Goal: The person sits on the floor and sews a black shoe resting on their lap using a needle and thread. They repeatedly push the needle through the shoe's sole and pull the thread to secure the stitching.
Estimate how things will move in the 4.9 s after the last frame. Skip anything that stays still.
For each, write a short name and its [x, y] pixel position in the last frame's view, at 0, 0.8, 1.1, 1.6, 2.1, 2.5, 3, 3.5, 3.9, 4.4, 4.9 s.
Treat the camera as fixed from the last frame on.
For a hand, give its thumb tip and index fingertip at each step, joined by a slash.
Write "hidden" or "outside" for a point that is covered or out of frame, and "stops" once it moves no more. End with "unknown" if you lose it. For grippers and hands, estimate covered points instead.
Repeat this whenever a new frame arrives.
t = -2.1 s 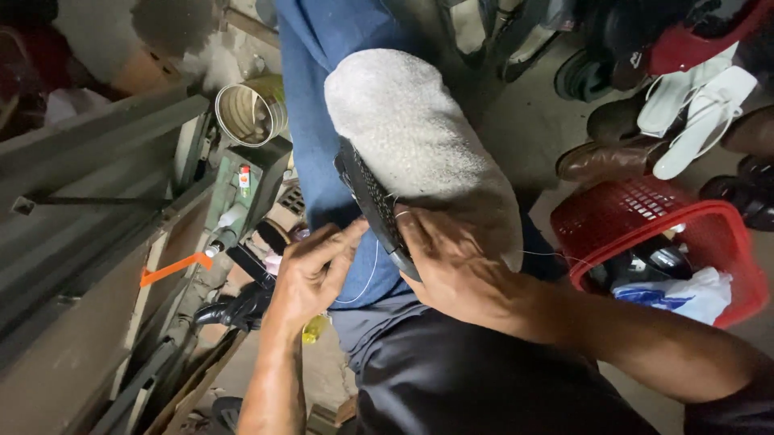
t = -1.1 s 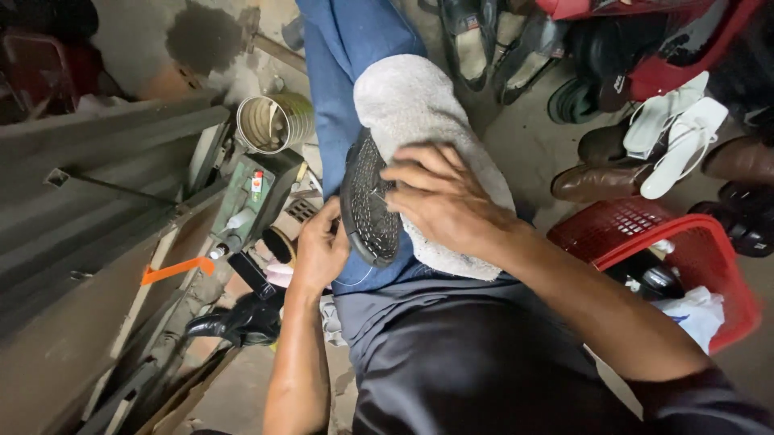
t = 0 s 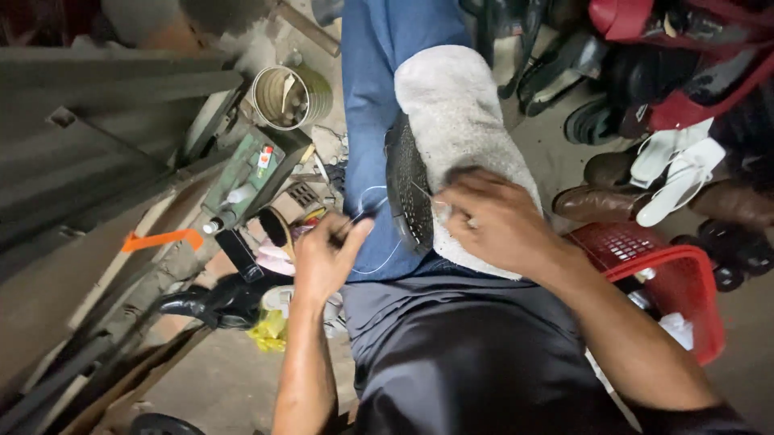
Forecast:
black sandal with white stitching: [409, 185] [406, 184] [409, 180] [403, 189] [437, 175] [451, 169] [441, 181] [412, 185] [416, 186] [439, 177] [456, 174]
dark-handled stitching awl: [357, 220] [341, 215] [378, 209] [349, 238] [411, 256] [407, 194] [396, 204] [386, 215] [378, 223] [419, 219] [438, 212]
white sewing thread: [377, 197] [368, 190] [378, 181] [385, 233] [423, 211] [430, 176] [401, 196] [362, 213] [419, 199] [365, 219] [374, 216]
left hand: [368, 226]/[352, 238] [356, 203]/[351, 197] [393, 209]/[391, 192] [360, 211]/[371, 235] [420, 229]/[411, 266] [422, 190]/[412, 176] [345, 217]/[358, 211] [261, 264]/[245, 262] [403, 207]/[409, 199] [437, 207]/[446, 188] [452, 210]/[468, 187]
right hand: [456, 205]/[437, 202] [566, 219]/[580, 244] [463, 207]/[447, 168] [388, 289]/[389, 231] [452, 208]/[473, 215] [480, 199]/[501, 226] [452, 210]/[473, 212] [607, 134]/[637, 100] [452, 189]/[455, 203] [474, 218]/[475, 151] [495, 189]/[505, 210]

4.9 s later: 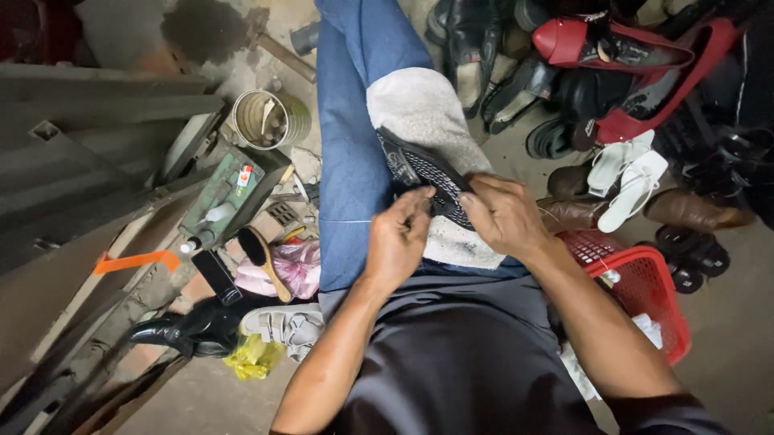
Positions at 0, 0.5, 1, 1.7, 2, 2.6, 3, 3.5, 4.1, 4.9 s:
black sandal with white stitching: [426, 179] [437, 173] [439, 172] [416, 185] [389, 194] [392, 192] [390, 194] [385, 195] [396, 189] [401, 187]
dark-handled stitching awl: [411, 215] [414, 201] [411, 208] [391, 192] [350, 219] [362, 214] [360, 214] [335, 235] [346, 230] [388, 243]
white sewing thread: [351, 221] [385, 196] [386, 196] [402, 192] [410, 190] [415, 193] [402, 195] [358, 210] [379, 195] [375, 197]
left hand: [424, 212]/[438, 190] [423, 218]/[433, 187] [423, 215]/[437, 190] [398, 209]/[424, 190] [369, 211]/[375, 210] [379, 205]/[376, 210] [381, 211]/[374, 205] [366, 233]/[335, 245] [364, 218]/[359, 228] [402, 225]/[395, 255]
right hand: [462, 191]/[473, 211] [484, 176]/[470, 191] [488, 174]/[478, 197] [430, 218]/[433, 199] [497, 160]/[506, 154] [432, 205]/[420, 201] [410, 202]/[401, 191] [436, 215]/[422, 226] [409, 228]/[414, 184] [410, 211]/[427, 219]

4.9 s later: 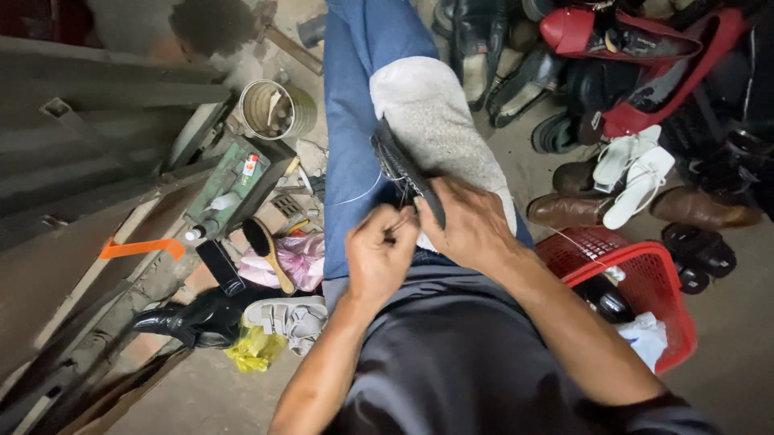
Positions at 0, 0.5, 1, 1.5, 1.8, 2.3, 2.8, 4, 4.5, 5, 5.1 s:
black sandal with white stitching: [408, 172] [416, 169] [405, 177] [392, 182] [399, 176] [424, 165] [442, 157] [416, 176] [384, 174] [393, 168] [390, 169]
dark-handled stitching awl: [393, 227] [384, 196] [367, 210] [350, 223] [382, 225] [408, 211] [416, 183] [394, 193] [374, 198] [356, 202] [359, 199]
white sewing thread: [381, 181] [403, 176] [397, 182] [372, 201] [400, 200] [354, 213] [379, 184] [383, 179] [409, 179] [412, 180] [418, 176]
left hand: [408, 210]/[400, 240] [393, 176]/[395, 177] [220, 279]/[229, 289] [377, 215]/[359, 187] [400, 218]/[407, 199] [426, 209]/[440, 185] [410, 200]/[418, 177] [394, 209]/[422, 191] [358, 200]/[370, 198] [380, 190]/[379, 192] [382, 198]/[379, 190]
right hand: [416, 195]/[433, 204] [432, 193]/[449, 206] [582, 116]/[591, 170] [419, 192]/[422, 187] [464, 201]/[441, 206] [457, 211]/[481, 215] [476, 170]/[479, 193] [426, 202]/[437, 199] [441, 195]/[442, 185] [428, 198]/[417, 198] [438, 196]/[419, 199]

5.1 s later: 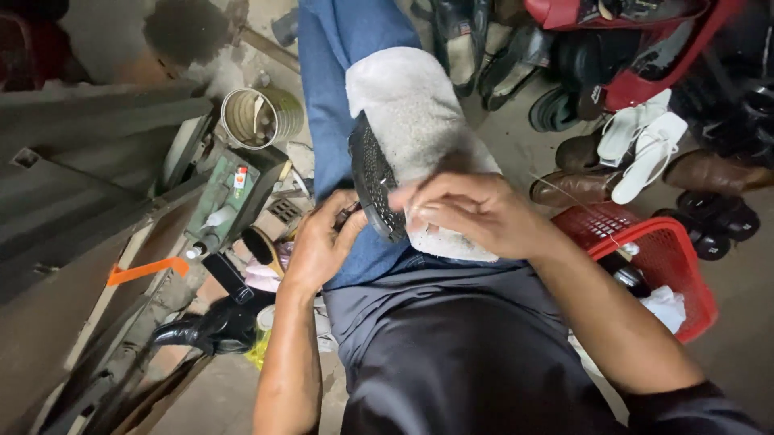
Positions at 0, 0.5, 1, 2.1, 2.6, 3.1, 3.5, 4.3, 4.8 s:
black sandal with white stitching: [375, 179] [375, 180] [380, 179] [384, 170] [390, 172] [383, 178] [375, 183] [399, 172] [429, 152]
dark-handled stitching awl: [346, 214] [351, 212] [338, 228] [366, 235] [379, 209] [239, 300] [353, 219] [395, 219] [393, 191]
white sewing thread: [397, 193] [389, 192] [357, 206] [385, 196] [395, 191] [350, 208] [365, 199] [348, 211] [407, 174]
left hand: [369, 210]/[366, 201] [372, 210]/[356, 214] [361, 223]/[354, 235] [378, 217]/[371, 246] [391, 205]/[388, 206] [250, 299]/[241, 292] [373, 219]/[356, 191] [407, 211]/[416, 189] [394, 213]/[395, 173]
right hand: [419, 213]/[401, 218] [401, 202]/[375, 166] [423, 205]/[402, 219] [412, 208]/[436, 211] [425, 209]/[461, 222] [526, 135]/[550, 89] [405, 197]/[410, 192] [435, 218]/[472, 226] [474, 171]/[484, 188]

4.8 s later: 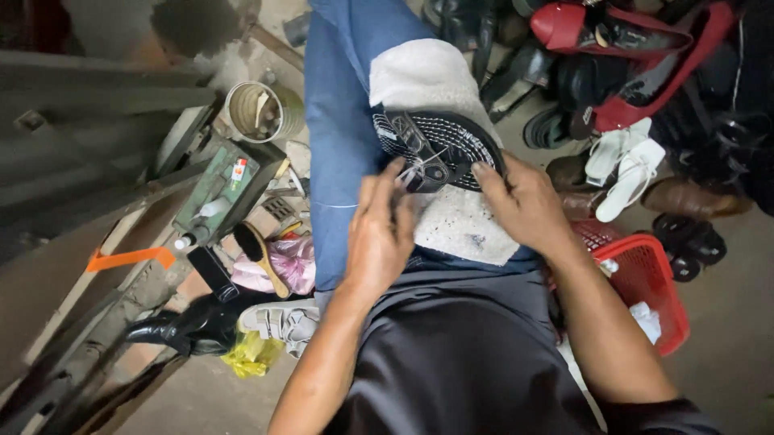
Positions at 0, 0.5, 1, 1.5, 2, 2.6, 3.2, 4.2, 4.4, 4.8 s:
black sandal with white stitching: [437, 150] [446, 145] [441, 146] [406, 161] [390, 172] [386, 173] [384, 178] [383, 175] [393, 167] [385, 169]
dark-handled stitching awl: [403, 182] [430, 177] [426, 175] [392, 189] [361, 202] [357, 199] [339, 224] [371, 231] [369, 209] [366, 204]
white sewing thread: [417, 167] [362, 199] [347, 197] [376, 186] [402, 177] [402, 179] [360, 200] [368, 192] [384, 186] [383, 181]
left hand: [402, 205]/[406, 165] [436, 190]/[454, 162] [419, 195]/[442, 167] [388, 203]/[417, 184] [379, 194]/[377, 196] [378, 196]/[369, 195] [360, 213]/[352, 228] [383, 215]/[380, 242] [380, 195]/[372, 211] [383, 199]/[384, 195]
right hand: [480, 169]/[487, 188] [487, 166]/[489, 196] [475, 174]/[484, 195] [420, 211]/[430, 187] [416, 189]/[414, 189] [418, 185]/[389, 164] [456, 217]/[437, 228] [403, 214]/[435, 222] [426, 201]/[461, 224] [414, 208]/[451, 226]

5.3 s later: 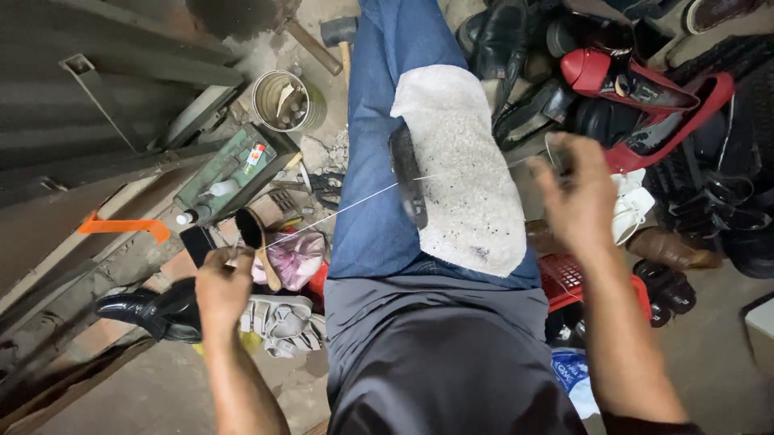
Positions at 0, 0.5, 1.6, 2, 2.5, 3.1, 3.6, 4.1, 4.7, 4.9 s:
black sandal with white stitching: [408, 175] [408, 174] [435, 178] [457, 165] [468, 159] [448, 172] [418, 174] [411, 176] [408, 177] [390, 181]
dark-handled stitching awl: [232, 261] [376, 216] [425, 225] [429, 203] [458, 186] [424, 190] [397, 194] [382, 205] [371, 209] [319, 226]
white sewing thread: [369, 197] [419, 185] [358, 241] [451, 182] [424, 170] [443, 182] [438, 187] [445, 178] [431, 186] [412, 192]
left hand: [248, 251]/[240, 253] [402, 207]/[406, 200] [440, 217]/[449, 198] [443, 200]/[453, 178] [460, 204]/[478, 183] [416, 215]/[449, 201] [397, 203]/[404, 203] [401, 201]/[400, 200] [395, 217]/[378, 210] [350, 234]/[314, 226]
right hand: [527, 164]/[550, 143] [431, 193]/[427, 192] [463, 227]/[504, 251] [478, 191]/[489, 206] [495, 193]/[500, 213] [456, 204]/[472, 208] [479, 192]/[493, 173] [473, 204]/[460, 214] [446, 196]/[427, 164] [448, 192]/[435, 175]

